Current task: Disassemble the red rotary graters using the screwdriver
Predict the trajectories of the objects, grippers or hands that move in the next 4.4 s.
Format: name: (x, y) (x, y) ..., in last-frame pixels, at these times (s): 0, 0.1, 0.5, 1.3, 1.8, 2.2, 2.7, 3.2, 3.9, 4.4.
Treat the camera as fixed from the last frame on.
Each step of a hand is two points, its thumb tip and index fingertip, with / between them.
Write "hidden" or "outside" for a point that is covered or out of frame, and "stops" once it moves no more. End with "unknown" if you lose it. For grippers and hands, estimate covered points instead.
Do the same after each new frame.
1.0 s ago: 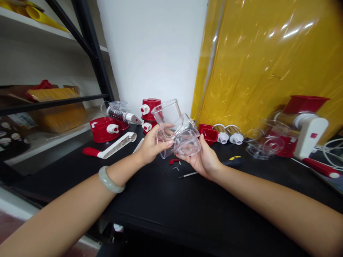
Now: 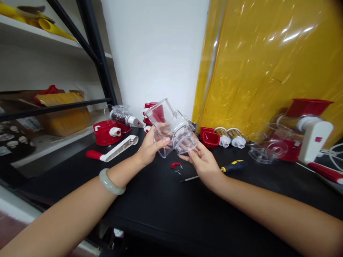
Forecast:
clear plastic grater housing: (171, 129) (173, 130) (164, 125) (172, 125) (171, 129) (170, 131) (169, 133) stops
black and yellow screwdriver: (221, 170) (221, 170) (221, 170) (221, 170) (215, 171) (230, 155) (232, 153) (234, 154) (236, 154) (234, 156)
left hand: (169, 140)/(168, 126) (171, 141)/(169, 127) (166, 138)/(161, 123) (174, 140)/(164, 125) (171, 136)/(166, 130) (172, 140)/(169, 134) (176, 143)/(170, 134) (177, 145)/(172, 139) stops
right hand: (187, 148)/(186, 133) (186, 148)/(187, 134) (188, 149)/(193, 136) (188, 147)/(185, 126) (231, 170)/(225, 169) (242, 164)/(239, 158) (245, 162)/(244, 156) (246, 162)/(244, 155) (255, 153)/(258, 156) (255, 149)/(246, 159)

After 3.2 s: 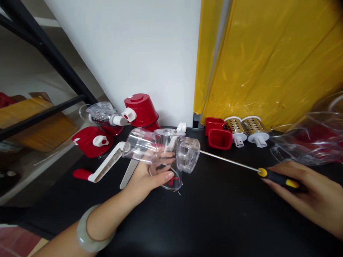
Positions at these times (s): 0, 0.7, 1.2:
right hand: (269, 182)/(269, 174) (286, 168)/(289, 171) (287, 165)/(267, 171)

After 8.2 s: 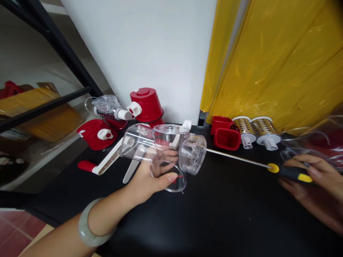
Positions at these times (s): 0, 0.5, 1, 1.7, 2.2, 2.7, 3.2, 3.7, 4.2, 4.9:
clear plastic grater housing: (166, 151) (166, 151) (167, 149) (165, 148) (169, 152) (168, 150) (170, 149) (116, 121) (149, 127) (162, 96)
black and yellow screwdriver: hidden (258, 167) (256, 166) (250, 163) (259, 167) (254, 166) (252, 170) (241, 172) (253, 158) (232, 139)
left hand: (176, 175)/(170, 150) (178, 175)/(168, 150) (178, 168)/(167, 153) (176, 166)/(165, 152) (176, 171)/(169, 155) (175, 167)/(168, 152) (177, 171)/(168, 151) (133, 153)/(131, 121) (154, 158)/(144, 126) (155, 112)/(143, 88)

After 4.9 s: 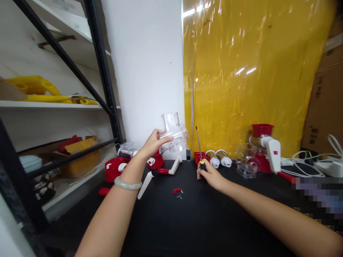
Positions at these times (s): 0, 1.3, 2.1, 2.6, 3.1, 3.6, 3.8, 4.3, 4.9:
clear plastic grater housing: (173, 134) (175, 121) (177, 122) (176, 122) (176, 122) (174, 122) stops
black and yellow screwdriver: (200, 153) (190, 165) (190, 166) stops
left hand: (173, 136)/(167, 133) (175, 124)/(168, 121) (176, 125)/(170, 121) (176, 125)/(170, 121) (176, 126)/(170, 121) (174, 125)/(167, 120) stops
right hand: (198, 171)/(200, 168) (185, 180)/(188, 178) (184, 179)/(187, 178) (185, 174)/(184, 172) (185, 180)/(188, 175) (186, 179)/(185, 177) (186, 179)/(184, 177) (187, 177)/(184, 176) (186, 178)/(183, 171)

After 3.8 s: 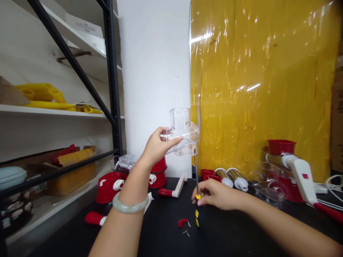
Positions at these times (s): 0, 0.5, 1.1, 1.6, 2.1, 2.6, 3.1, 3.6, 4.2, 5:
black and yellow screwdriver: (197, 187) (198, 187) (197, 188) (198, 189) (199, 189) stops
right hand: (196, 206)/(194, 202) (198, 203)/(193, 201) (197, 205)/(191, 195) (198, 203)/(190, 183) (198, 205)/(192, 181) (199, 208)/(192, 180) (199, 202)/(192, 179) (201, 215)/(191, 190) (206, 216)/(193, 197) (198, 211)/(191, 183)

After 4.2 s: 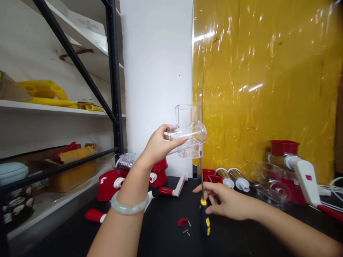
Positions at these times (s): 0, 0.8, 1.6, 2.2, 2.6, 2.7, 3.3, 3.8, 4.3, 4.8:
right hand: (207, 215)/(194, 196) (199, 211)/(192, 182) (199, 209)/(195, 177) (202, 213)/(192, 184) (202, 213)/(192, 181) (202, 218)/(193, 181) (203, 216)/(191, 182) (201, 220)/(192, 181) (199, 218)/(192, 185) (206, 231)/(191, 184)

